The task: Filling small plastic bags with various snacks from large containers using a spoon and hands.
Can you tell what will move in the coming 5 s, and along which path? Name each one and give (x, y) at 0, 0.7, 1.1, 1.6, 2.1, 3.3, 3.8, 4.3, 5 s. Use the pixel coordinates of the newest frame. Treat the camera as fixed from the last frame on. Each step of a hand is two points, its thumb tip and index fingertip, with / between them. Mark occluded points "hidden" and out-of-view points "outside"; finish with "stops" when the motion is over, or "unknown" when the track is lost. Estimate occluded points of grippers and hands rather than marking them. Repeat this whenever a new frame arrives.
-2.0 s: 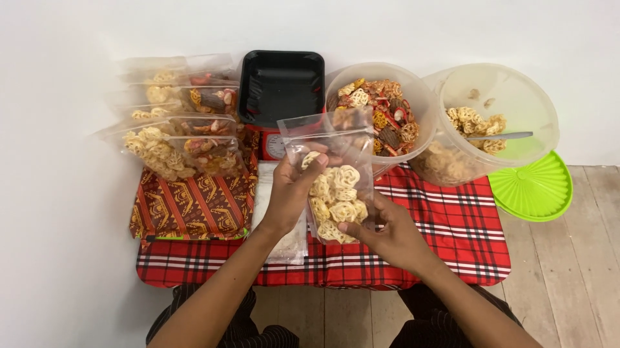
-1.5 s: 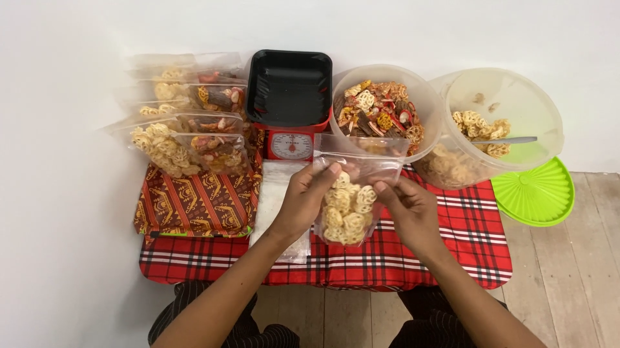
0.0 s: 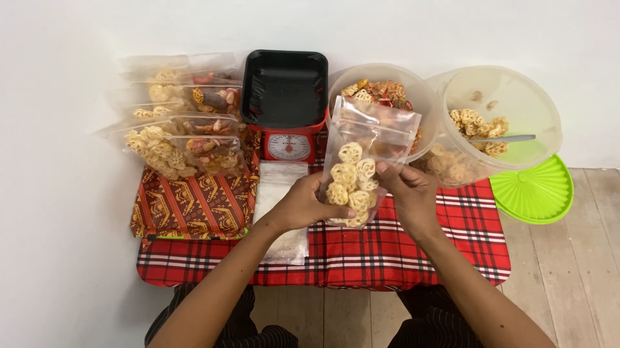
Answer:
clear zip bag of pale wheel crackers: (364, 162) (367, 164) (366, 170) (363, 175) (337, 183) (333, 189) (330, 190) (327, 188) (325, 186)
metal spoon: (498, 139) (498, 139) (498, 139) (498, 139) (498, 139) (489, 138) (512, 140) (498, 139) (505, 131)
left hand: (354, 214)/(352, 185) (359, 230)/(361, 189) (359, 232)/(361, 190) (357, 234)/(358, 194) (361, 215)/(319, 143) (353, 211)/(312, 143) (352, 206)/(307, 139) (349, 204)/(301, 138) (348, 201)/(301, 137)
right hand: (376, 162)/(371, 159) (382, 161)/(377, 158) (380, 165)/(373, 160) (370, 170)/(367, 161) (343, 195)/(331, 212) (495, 140)/(495, 131) (510, 129)/(512, 126) (492, 134)/(489, 132) (521, 121)/(516, 119)

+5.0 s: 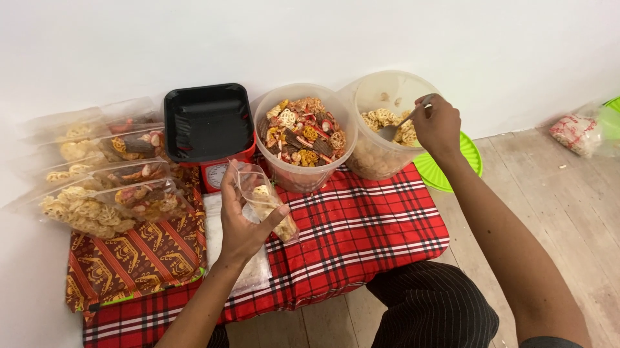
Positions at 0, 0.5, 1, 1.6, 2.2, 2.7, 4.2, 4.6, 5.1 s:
clear zip bag of pale wheel crackers: (265, 202) (258, 214) (256, 211) (272, 210) stops
left hand: (289, 211)/(233, 162) (279, 224)/(225, 172) (286, 229)/(233, 171) (298, 218)/(251, 167) (303, 216)/(257, 164) stops
right hand: (419, 109)/(415, 108) (411, 116)/(411, 116) (409, 116)/(405, 117) (404, 111)/(400, 112) (399, 115)/(396, 116) (397, 118)/(395, 121) (412, 119)/(408, 120) (402, 120)/(397, 121) (399, 110)/(394, 111)

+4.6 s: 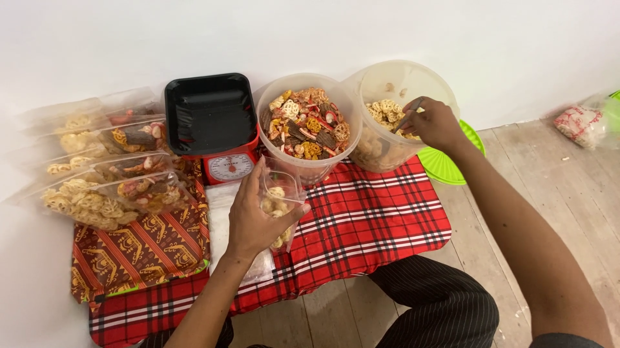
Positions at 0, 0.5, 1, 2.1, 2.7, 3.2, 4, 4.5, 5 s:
clear zip bag of pale wheel crackers: (280, 204) (281, 205) (280, 206) (283, 208) (297, 200) (300, 209) (306, 205) stops
metal spoon: (406, 117) (401, 113) (397, 109) (436, 99) (356, 141) (317, 191) (320, 198) (328, 189) (329, 184)
left hand: (308, 211)/(264, 159) (308, 211)/(263, 158) (309, 213)/(264, 159) (312, 214)/(268, 160) (325, 221)/(277, 168) (327, 224)/(283, 172) (316, 231)/(285, 181) (319, 228)/(284, 182) (314, 230)/(281, 184)
right hand: (408, 113)/(403, 114) (405, 102)/(400, 103) (398, 106)/(393, 106) (461, 91)/(455, 89) (378, 129)/(372, 126) (328, 183)/(319, 178) (330, 200)/(318, 198) (344, 186)/(337, 184) (354, 178)/(346, 176)

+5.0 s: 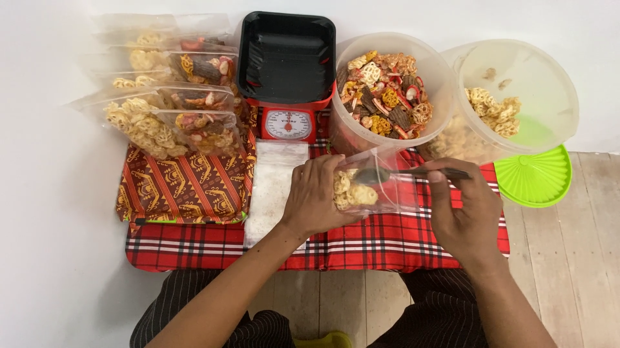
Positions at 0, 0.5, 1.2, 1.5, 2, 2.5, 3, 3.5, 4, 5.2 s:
clear zip bag of pale wheel crackers: (368, 185) (366, 179) (369, 178) (367, 178) (371, 182) (372, 185) (360, 176) (356, 167) (349, 164) (351, 164)
metal spoon: (405, 172) (414, 172) (426, 169) (411, 174) (413, 176) (424, 181) (559, 130) (522, 109) (500, 100) (529, 109)
left hand: (364, 216)/(342, 157) (366, 211)/(337, 153) (361, 213)/(339, 154) (359, 209)/(338, 154) (363, 215)/(344, 157) (366, 219)/(345, 158) (371, 212)/(333, 146) (373, 211)/(336, 139) (368, 202)/(325, 134) (372, 200)/(326, 134)
right hand: (439, 173)/(429, 168) (446, 174)/(440, 169) (455, 175)/(449, 168) (437, 172)/(430, 170) (439, 173)/(432, 167) (449, 183)/(448, 178) (617, 141)/(589, 140) (514, 109)/(515, 110) (498, 98)/(492, 95) (572, 107)/(563, 103)

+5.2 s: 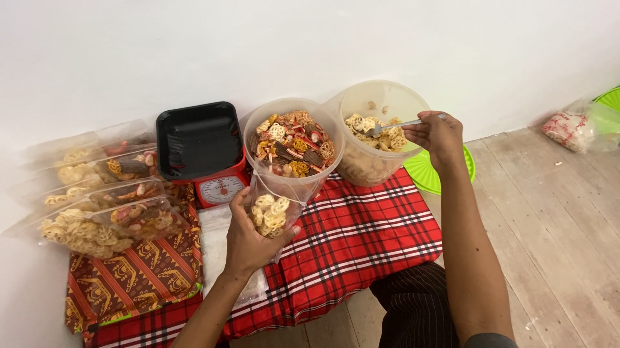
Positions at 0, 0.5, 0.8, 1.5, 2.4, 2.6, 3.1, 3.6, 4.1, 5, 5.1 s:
metal spoon: (400, 125) (370, 128) (345, 145) (311, 145) (383, 137) (385, 137) (385, 132) (380, 130) (384, 126) (403, 127) (403, 129)
right hand: (424, 116)/(419, 115) (395, 118)/(388, 116) (365, 130)/(358, 130) (334, 140)/(329, 131) (384, 136)/(380, 137) (389, 134)/(385, 135) (387, 127)/(381, 128) (382, 128)/(376, 128) (394, 120)/(389, 119) (427, 125)/(420, 125) (428, 127)/(420, 126)

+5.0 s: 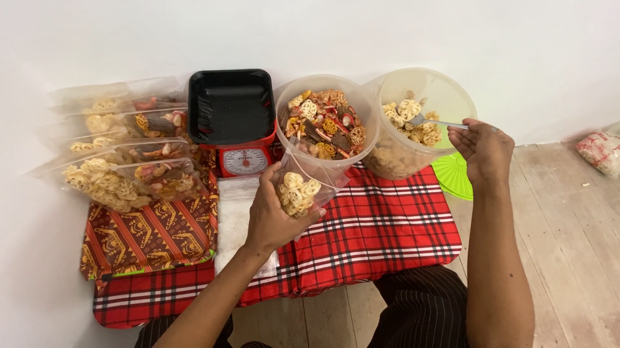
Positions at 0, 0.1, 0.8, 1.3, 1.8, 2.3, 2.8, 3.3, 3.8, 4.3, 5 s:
clear zip bag of pale wheel crackers: (304, 186) (305, 186) (307, 185) (304, 183) (306, 185) (306, 186) (306, 188) (310, 191) (312, 193) (299, 184) (310, 203)
metal spoon: (444, 123) (444, 125) (419, 125) (376, 149) (378, 147) (374, 146) (379, 152) (363, 164) (355, 167) (435, 145) (426, 149)
left hand: (322, 213)/(280, 164) (322, 213)/(280, 163) (323, 211)/(282, 164) (318, 211)/(276, 163) (319, 215)/(280, 169) (317, 214)/(283, 172) (315, 214)/(283, 174) (318, 217)/(285, 176) (320, 219)/(285, 176) (319, 209)/(274, 171) (323, 219)/(298, 176)
right hand: (472, 124)/(464, 123) (472, 126)/(463, 124) (448, 122)/(437, 118) (401, 140)/(391, 137) (405, 139)/(393, 136) (404, 137)/(394, 134) (406, 142)/(394, 138) (391, 151)/(380, 150) (378, 166)/(371, 163) (442, 137)/(437, 137) (318, 188)/(311, 192)

